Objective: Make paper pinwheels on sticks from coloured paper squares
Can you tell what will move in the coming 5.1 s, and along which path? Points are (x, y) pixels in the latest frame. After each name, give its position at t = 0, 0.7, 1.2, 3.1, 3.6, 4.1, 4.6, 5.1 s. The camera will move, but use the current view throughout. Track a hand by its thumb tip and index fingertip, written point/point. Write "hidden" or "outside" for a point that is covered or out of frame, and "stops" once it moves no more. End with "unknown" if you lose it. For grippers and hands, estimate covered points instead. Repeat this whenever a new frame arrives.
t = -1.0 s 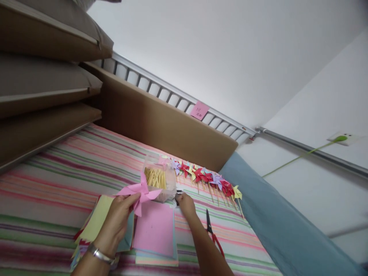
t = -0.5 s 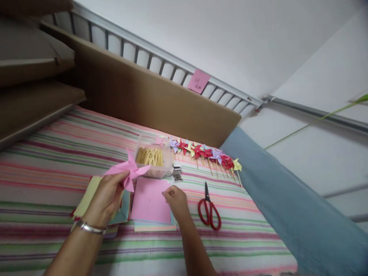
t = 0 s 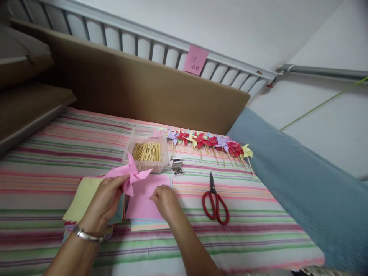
pink paper pinwheel: (132, 175) (140, 178) (152, 182) (153, 182) (151, 183) (150, 183) (151, 182) (139, 176)
small metal pin: (151, 198) (168, 180) (151, 191) (152, 191) (152, 190) (151, 190) (151, 190) hidden
left hand: (131, 173)/(130, 172) (139, 179)/(139, 181) (150, 184)/(150, 181) (155, 189)/(151, 182) (154, 187)/(152, 189) (153, 187)/(153, 186) (153, 185)/(156, 182) (138, 177)/(138, 177)
right hand: (153, 197)/(153, 200) (170, 181)/(168, 184) (154, 190)/(150, 192) (152, 191)/(152, 186) (154, 189)/(153, 191) (155, 189)/(152, 191) (154, 190)/(152, 191) (163, 191)/(159, 194)

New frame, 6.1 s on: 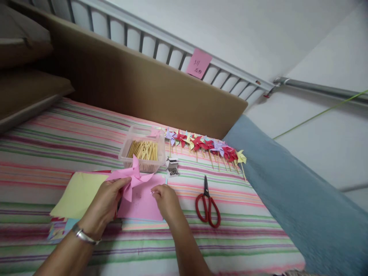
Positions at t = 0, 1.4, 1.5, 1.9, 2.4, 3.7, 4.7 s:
right hand: (157, 193)/(150, 193) (153, 196)/(147, 197) (153, 198)/(146, 199) (152, 197)/(146, 200) (154, 193)/(148, 195) (153, 191)/(150, 193) (157, 190)/(154, 191)

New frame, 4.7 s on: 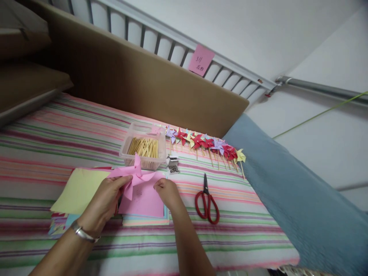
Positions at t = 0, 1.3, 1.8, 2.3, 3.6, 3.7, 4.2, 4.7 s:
pink paper pinwheel: (136, 175) (136, 175) (141, 175) (146, 175) (148, 175) (148, 175) (148, 175) (149, 178)
small metal pin: hidden (154, 185) (147, 182) (142, 184) (144, 184) stops
left hand: (136, 175)/(135, 176) (135, 176)/(131, 181) (137, 178)/(134, 184) (142, 180)/(144, 179) (144, 181)/(148, 174) (145, 180)/(148, 175) (145, 182)/(146, 184) (147, 182)/(147, 184)
right hand: (157, 187)/(154, 188) (159, 187)/(154, 187) (150, 183)/(148, 184) (145, 184)/(142, 186) (147, 184)/(144, 187) (147, 184)/(145, 186) (147, 185)/(146, 187) (148, 185)/(149, 187)

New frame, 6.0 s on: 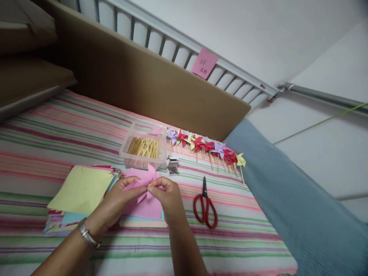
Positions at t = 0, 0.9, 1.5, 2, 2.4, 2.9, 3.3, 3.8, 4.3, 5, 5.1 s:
pink paper pinwheel: (148, 182) (148, 180) (128, 169) (75, 151) (78, 149) (93, 153) (128, 180) (145, 189) (154, 190) (151, 187) (151, 187)
thin wooden stick: hidden hidden hidden hidden hidden (138, 123) (158, 170) (158, 177) (160, 183) (153, 182) (153, 182)
left hand: (148, 186)/(146, 190) (149, 185)/(148, 186) (125, 168)/(127, 162) (78, 150)/(73, 146) (79, 148)/(80, 147) (88, 152)/(93, 144) (124, 181)/(124, 179) (143, 189)/(144, 188) (149, 185)/(153, 187) (144, 181)/(148, 183) (144, 181)/(149, 183)
right hand: (149, 187)/(150, 189) (150, 185)/(150, 181) (164, 175)/(165, 163) (133, 138)/(134, 139) (130, 147)/(132, 144) (139, 133)/(138, 129) (154, 174)/(151, 164) (162, 183)/(155, 175) (163, 185)/(157, 184) (159, 192)/(152, 187) (159, 191)/(153, 187)

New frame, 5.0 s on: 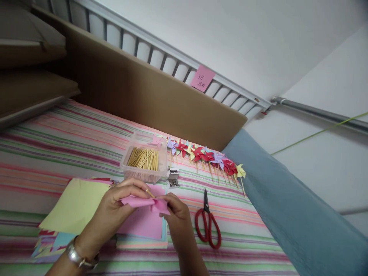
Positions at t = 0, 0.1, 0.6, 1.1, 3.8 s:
pink paper pinwheel: (153, 203) (153, 203) (154, 202) (153, 203) (143, 188)
left hand: (146, 197)/(151, 200) (147, 197)/(152, 200) (145, 197)/(151, 200) (145, 198)/(150, 201) (141, 186)/(136, 180)
right hand: (161, 208)/(154, 203) (160, 208)/(155, 203) (161, 206)/(155, 203) (160, 203)/(154, 201) (155, 206)/(151, 194)

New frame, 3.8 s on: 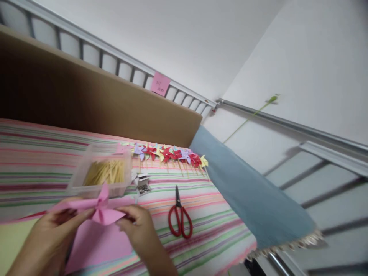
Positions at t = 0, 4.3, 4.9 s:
pink paper pinwheel: (101, 208) (157, 152) (157, 152)
right hand: (119, 223)/(112, 211) (161, 183)/(162, 182) (168, 224)/(162, 217)

